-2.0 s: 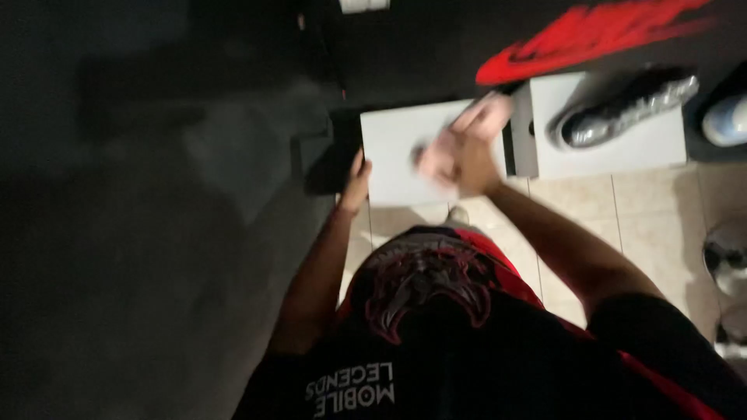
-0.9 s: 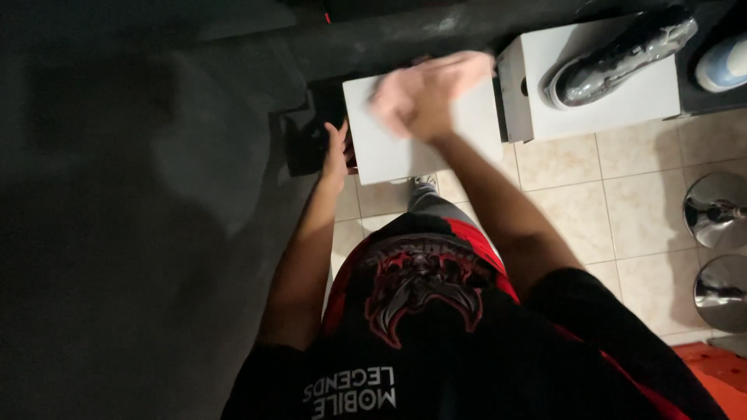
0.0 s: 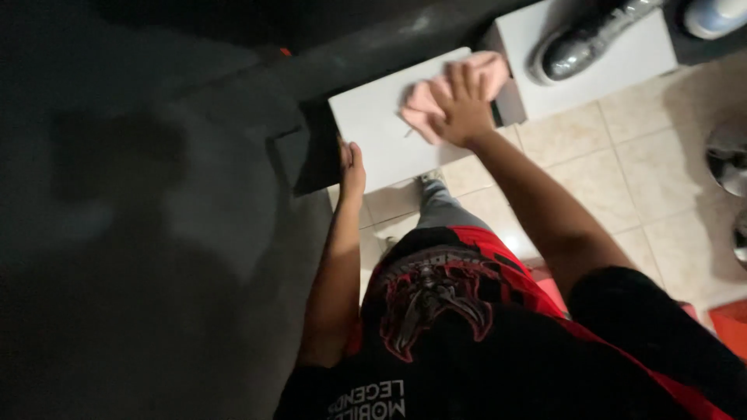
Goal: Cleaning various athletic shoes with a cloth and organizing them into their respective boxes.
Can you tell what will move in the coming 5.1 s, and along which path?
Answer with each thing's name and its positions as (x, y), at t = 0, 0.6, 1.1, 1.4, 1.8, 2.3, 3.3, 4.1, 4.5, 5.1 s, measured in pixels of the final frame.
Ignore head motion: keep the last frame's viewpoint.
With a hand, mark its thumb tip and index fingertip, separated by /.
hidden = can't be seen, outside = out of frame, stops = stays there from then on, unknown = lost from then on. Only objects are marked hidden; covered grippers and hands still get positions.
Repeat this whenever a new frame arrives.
pink cloth: (451, 93) (445, 113) (453, 69) (467, 108) (469, 115) (453, 70) (490, 146) (408, 160) (439, 150) (400, 167)
left hand: (350, 145)/(340, 136) (356, 145)/(339, 137) (366, 150)/(333, 141) (364, 152)/(335, 147) (363, 150)/(333, 143) (363, 150)/(332, 140) (365, 152)/(333, 144) (370, 139)/(339, 132) stops
right hand: (427, 120)/(430, 84) (423, 147)/(426, 105) (443, 59)/(450, 68) (460, 107)/(467, 136) (456, 116)/(465, 133) (454, 83)/(455, 85) (499, 136)/(468, 145) (410, 142)/(399, 161) (444, 142)/(445, 145) (427, 135)/(409, 160)

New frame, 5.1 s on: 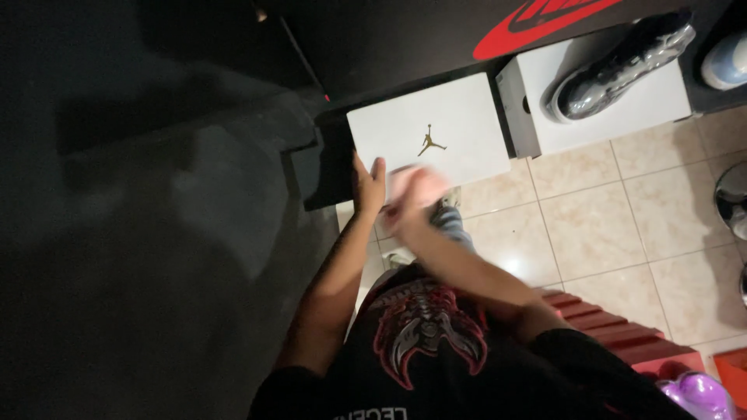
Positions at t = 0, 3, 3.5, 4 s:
pink cloth: (416, 189) (356, 156) (355, 170) (362, 188)
left hand: (384, 159)/(354, 147) (356, 158)/(348, 149) (355, 153)/(348, 146) (364, 177)/(354, 162)
right hand: (447, 162)/(424, 182) (442, 173)/(451, 134) stops

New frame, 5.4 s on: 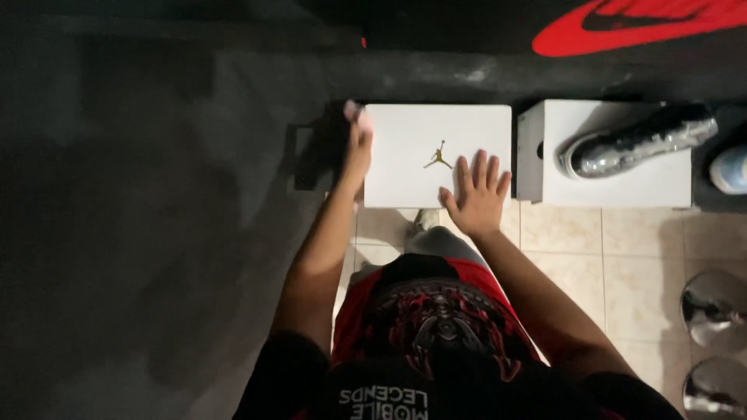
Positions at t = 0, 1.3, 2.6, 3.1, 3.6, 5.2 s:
pink cloth: (360, 126) (435, 150) (562, 174) (447, 73) (477, 68) (399, 72)
white shoebox with gold Jordan logo: (438, 155) (438, 155) (451, 165) (441, 145) (437, 135) (445, 124)
left hand: (373, 132)/(360, 116) (380, 185)/(370, 171) (376, 153)/(357, 134) (374, 78)/(358, 55) (371, 78)/(360, 50) (358, 72)/(359, 48)
right hand: (442, 194)/(462, 160) (413, 168)/(425, 126) (575, 162)/(583, 140) (466, 65)/(496, 46) (458, 65)/(487, 53) (376, 96)/(365, 64)

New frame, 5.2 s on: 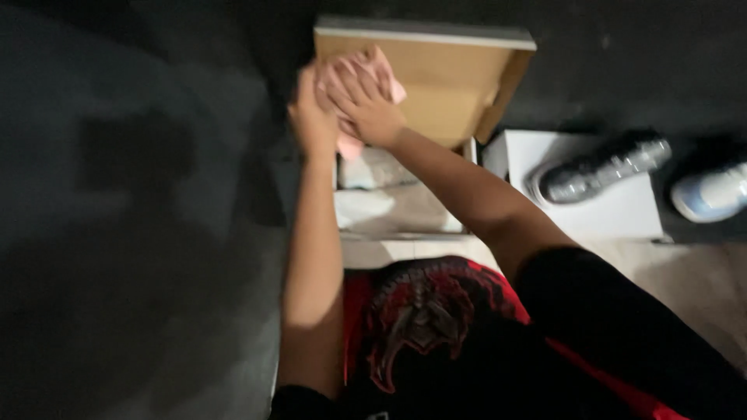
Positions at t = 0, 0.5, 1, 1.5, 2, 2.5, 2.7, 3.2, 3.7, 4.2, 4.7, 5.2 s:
pink cloth: (360, 91) (408, 102) (456, 94) (416, 100) (386, 87) (370, 100) (374, 114) (502, 162) (511, 144) (515, 176) (454, 275) (476, 279)
white shoebox with gold Jordan logo: (409, 142) (413, 142) (411, 137) (411, 139) (411, 141) (412, 137) (413, 137) (408, 164) (410, 166) (411, 170) (419, 174) (419, 174)
white sneaker with pale blue laces: (378, 170) (378, 170) (378, 170) (378, 170) (378, 170) (378, 170) (378, 170) (397, 163) (406, 155) (321, 198) (303, 210) (354, 227)
left hand: (317, 85)/(316, 59) (319, 89)/(317, 59) (320, 85)/(319, 60) (315, 87)/(315, 64) (317, 83)/(318, 59) (320, 82)/(319, 58) (326, 95)/(318, 64) (424, 169)/(414, 148) (414, 165)/(400, 135) (308, 207)/(287, 175) (323, 176)/(333, 162) (347, 209)/(363, 203)
right hand: (338, 116)/(325, 81) (400, 109)/(391, 84) (431, 106)/(453, 66) (393, 120)/(397, 76) (370, 112)/(363, 74) (354, 122)/(352, 82) (359, 136)/(340, 110) (504, 156)/(498, 89) (515, 135)/(498, 103) (523, 185)/(513, 118) (458, 285)/(470, 228) (488, 261)/(489, 220)

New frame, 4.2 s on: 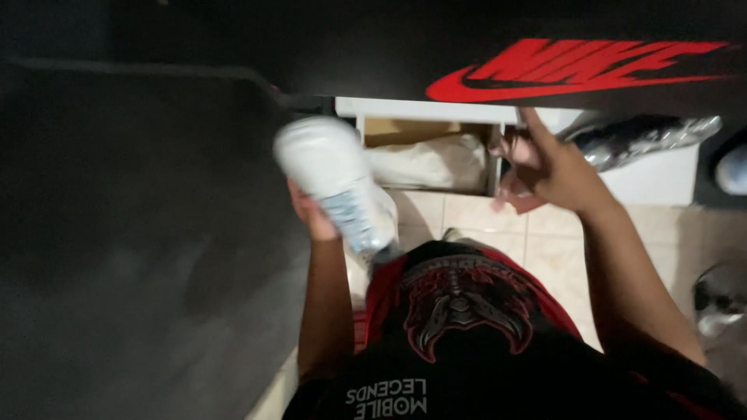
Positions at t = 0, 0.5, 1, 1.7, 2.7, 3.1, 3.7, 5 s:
pink cloth: (517, 170) (456, 243) (473, 251) (618, 295) (627, 316) (553, 273) (484, 264) (531, 240)
white sneaker with pale blue laces: (338, 189) (325, 193) (375, 194) (617, 208) (638, 248) (592, 218) (547, 200) (525, 232)
left hand: (324, 209)/(310, 170) (338, 174)/(350, 148) (365, 185)/(382, 173) (594, 160)/(604, 162) (619, 214)/(626, 193) (531, 216)/(556, 199) (513, 195)/(519, 177) (467, 254)/(489, 238)
right hand: (523, 179)/(525, 111) (459, 251)/(477, 203) (486, 238)/(495, 198) (590, 303)/(637, 249) (601, 288)/(666, 269) (527, 271)/(596, 244) (458, 257)/(503, 225) (512, 238)/(592, 208)

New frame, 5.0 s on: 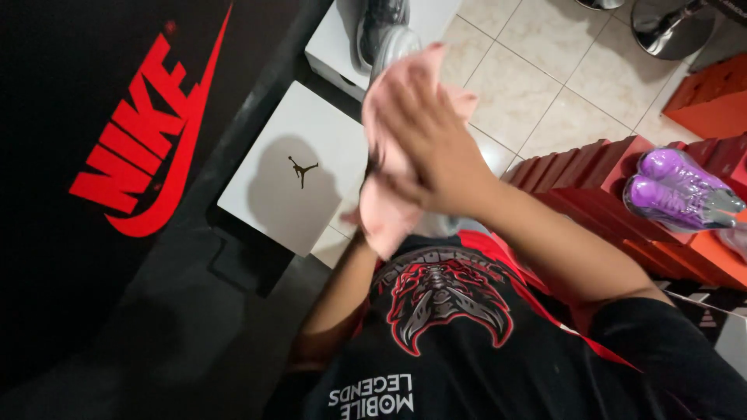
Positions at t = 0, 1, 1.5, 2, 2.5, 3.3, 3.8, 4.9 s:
pink cloth: (403, 146) (441, 117) (465, 146) (461, 156) (478, 112) (448, 121) (418, 132) (491, 199)
white sneaker with pale blue laces: (411, 134) (443, 161) (438, 128) (459, 95) (458, 138) (451, 122) (412, 75) (408, 102)
left hand: (401, 195)/(402, 166) (384, 199)/(391, 177) (393, 179)/(399, 149) (428, 160)/(434, 114) (431, 172)/(431, 134) (394, 153)/(390, 114) (382, 138)/(377, 105) (370, 143)/(391, 113)
right hand: (397, 158)/(396, 85) (444, 97)/(478, 26) (479, 119)/(449, 80) (438, 180)/(504, 87) (443, 131)/(497, 42) (450, 101)/(485, 32) (405, 187)/(387, 119) (451, 138)/(463, 107)

